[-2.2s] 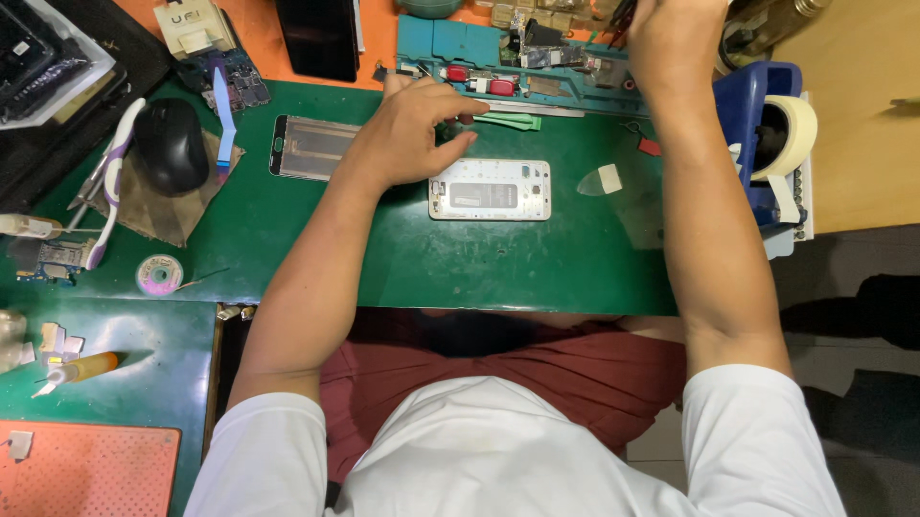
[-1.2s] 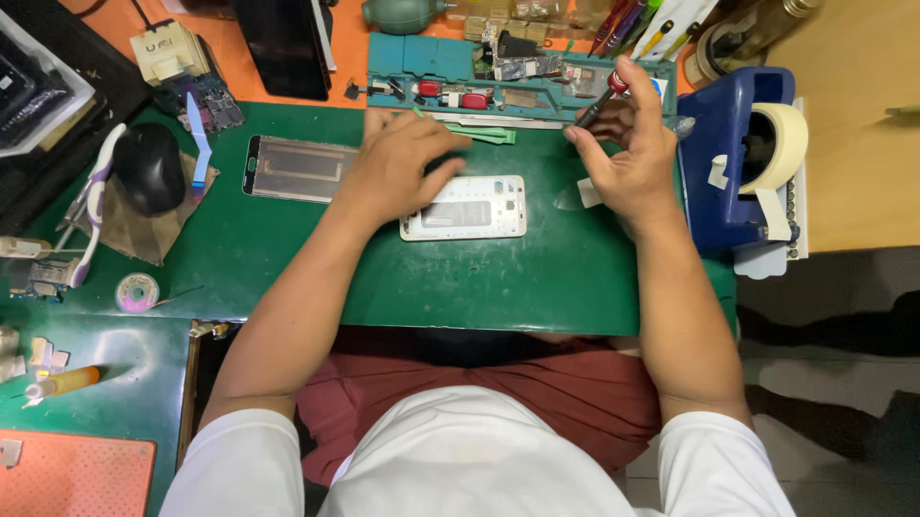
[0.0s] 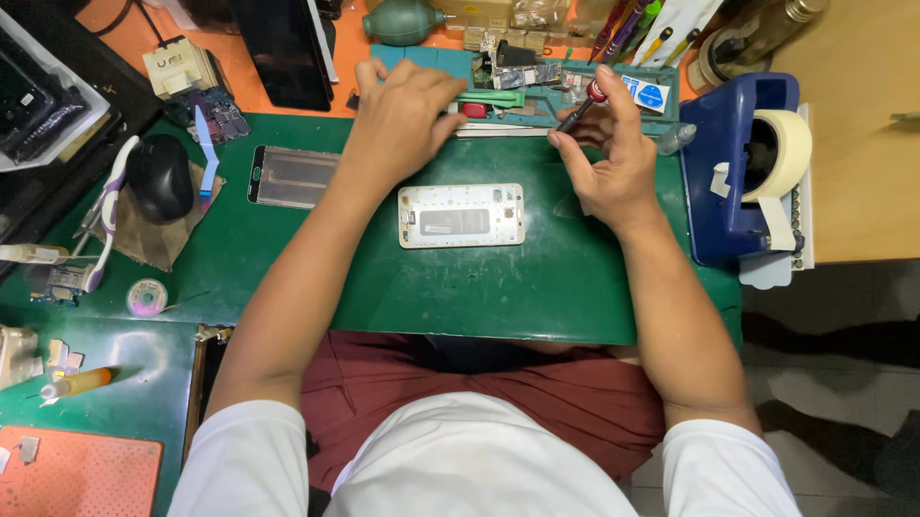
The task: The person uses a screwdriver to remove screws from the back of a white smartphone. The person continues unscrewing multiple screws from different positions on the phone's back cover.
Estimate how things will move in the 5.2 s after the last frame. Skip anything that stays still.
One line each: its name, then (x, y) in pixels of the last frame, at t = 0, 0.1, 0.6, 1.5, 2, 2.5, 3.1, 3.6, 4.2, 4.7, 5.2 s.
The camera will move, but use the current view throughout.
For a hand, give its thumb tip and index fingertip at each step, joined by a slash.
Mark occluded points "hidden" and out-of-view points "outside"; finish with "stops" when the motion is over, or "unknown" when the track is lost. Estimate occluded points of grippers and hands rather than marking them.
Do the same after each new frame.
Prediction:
red-capped precision screwdriver: (581, 109) (568, 122) (530, 145) (511, 151) (519, 144) (518, 148) (525, 145) (517, 143) stops
left hand: (464, 119)/(461, 85) (481, 207)/(487, 148) (467, 257)/(488, 182) (465, 260)/(492, 182) (497, 170)/(499, 91) (511, 182)/(499, 88) (519, 171)/(520, 76) (507, 174)/(498, 77) stops
right hand: (557, 135)/(603, 75) (543, 149)/(589, 88) (510, 170)/(543, 117) (509, 176)/(510, 125) (515, 158)/(524, 115) (512, 160)/(526, 120) (506, 163)/(530, 121) (511, 161)/(520, 122) (509, 163)/(521, 120) (506, 161)/(522, 120) (499, 171)/(521, 122)

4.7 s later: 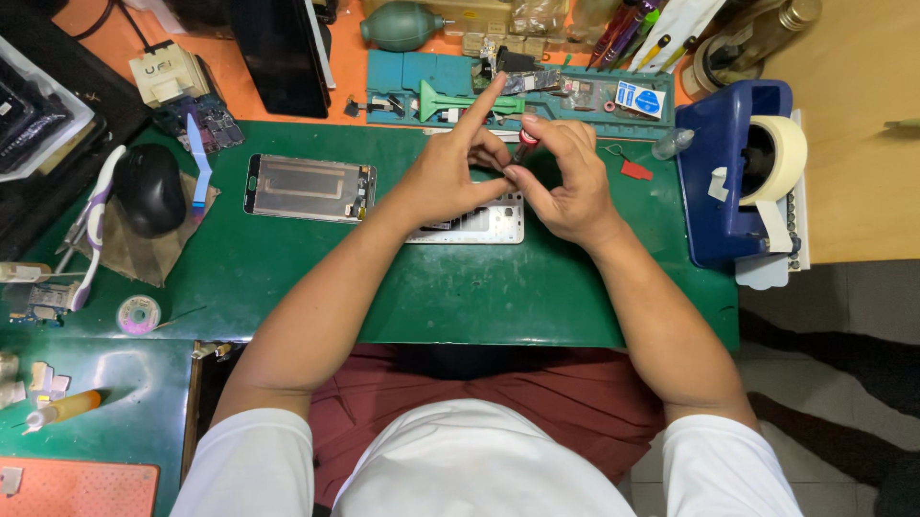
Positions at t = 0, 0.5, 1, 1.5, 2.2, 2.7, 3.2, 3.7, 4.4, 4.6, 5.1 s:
left hand: (516, 185)/(502, 76) (512, 182)/(503, 78) (513, 184)/(504, 81) (510, 181)/(505, 82) (511, 183)/(504, 80) (518, 186)/(507, 79) (476, 170)/(496, 145) (476, 164)/(494, 137) (478, 175)/(500, 169) stops

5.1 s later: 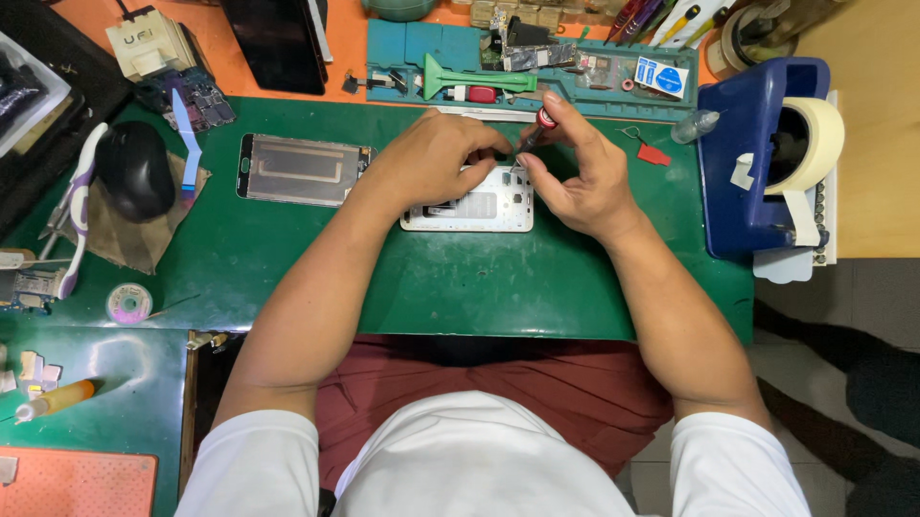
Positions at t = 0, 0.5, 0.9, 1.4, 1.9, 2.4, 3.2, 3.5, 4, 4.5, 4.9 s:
left hand: (488, 160)/(509, 156) (490, 161)/(508, 157) (489, 162)/(507, 157) (490, 160)/(512, 149) (513, 165)/(527, 65) (525, 172)/(522, 57) (519, 170)/(520, 57) (496, 164)/(521, 67) (498, 171)/(527, 79) stops

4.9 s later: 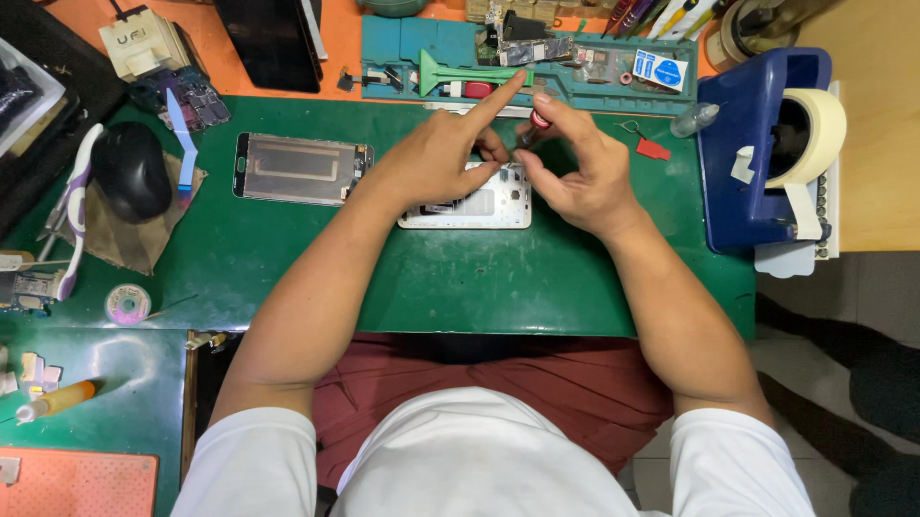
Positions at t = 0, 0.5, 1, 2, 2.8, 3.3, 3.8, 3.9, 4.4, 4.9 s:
red-capped precision screwdriver: (532, 131) (532, 132) (544, 126) (554, 123) (558, 127) (546, 128) (560, 124) stops
left hand: (494, 166)/(522, 74) (523, 164)/(519, 53) (496, 169)/(526, 67) (518, 233)/(538, 93) (505, 245)/(538, 95) (501, 249)/(538, 96) (518, 240)/(536, 97) (517, 223)/(535, 97) (510, 211)/(537, 95) (506, 172)/(535, 84)
right hand: (521, 151)/(540, 104) (522, 151)/(538, 106) (530, 142)/(556, 97) (538, 140)/(563, 91) (525, 140)/(562, 99) (535, 144)/(554, 99) (532, 142)/(564, 93) (542, 139)/(563, 92) (535, 142)/(563, 94) (553, 139)/(562, 92)

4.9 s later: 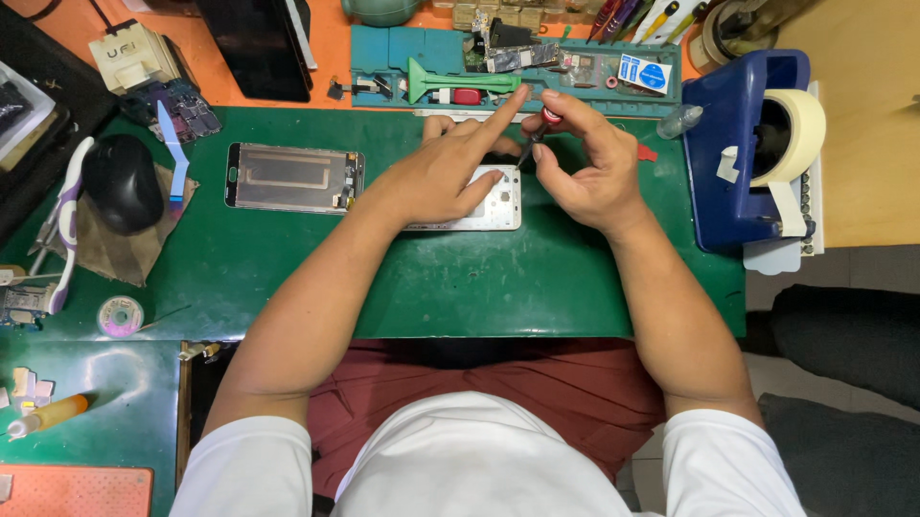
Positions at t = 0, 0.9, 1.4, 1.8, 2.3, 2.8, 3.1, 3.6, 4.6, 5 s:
left hand: (495, 178)/(520, 91) (488, 153)/(512, 75) (488, 156)/(512, 79) (492, 157)/(513, 81) (501, 167)/(519, 85) (505, 165)/(519, 84) (501, 164)/(517, 77) stops
right hand: (539, 144)/(547, 99) (527, 143)/(547, 102) (535, 144)/(550, 99) (534, 143)/(549, 99) (532, 144)/(544, 99) (518, 153)/(545, 105) (531, 145)/(545, 101) (525, 146)/(549, 104) stops

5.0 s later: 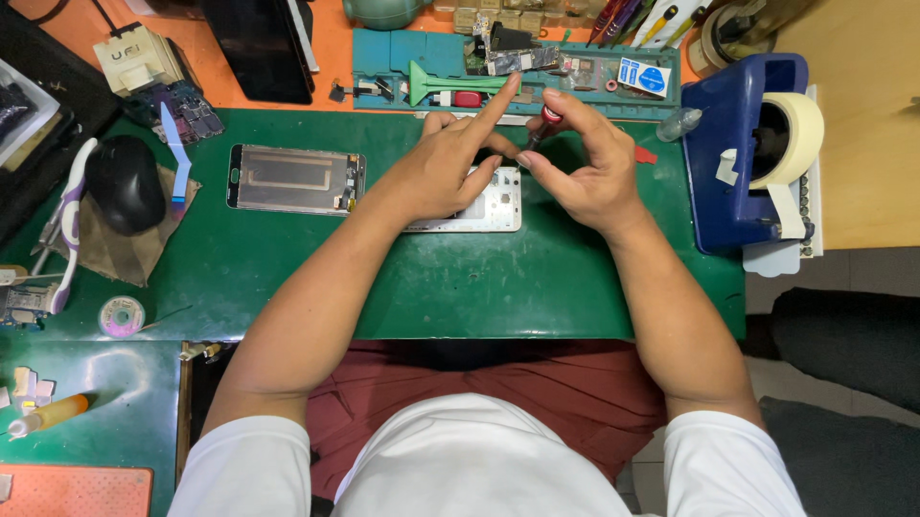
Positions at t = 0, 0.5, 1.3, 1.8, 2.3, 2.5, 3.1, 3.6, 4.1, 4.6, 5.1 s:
left hand: (498, 163)/(514, 80) (498, 162)/(514, 80) (498, 163)/(516, 82) (492, 169)/(515, 84) (478, 168)/(538, 104) (489, 167)/(531, 93) (488, 249)/(513, 105) (506, 210)/(510, 92) (532, 166)/(507, 43) (498, 160)/(496, 62) (489, 165)/(503, 76)

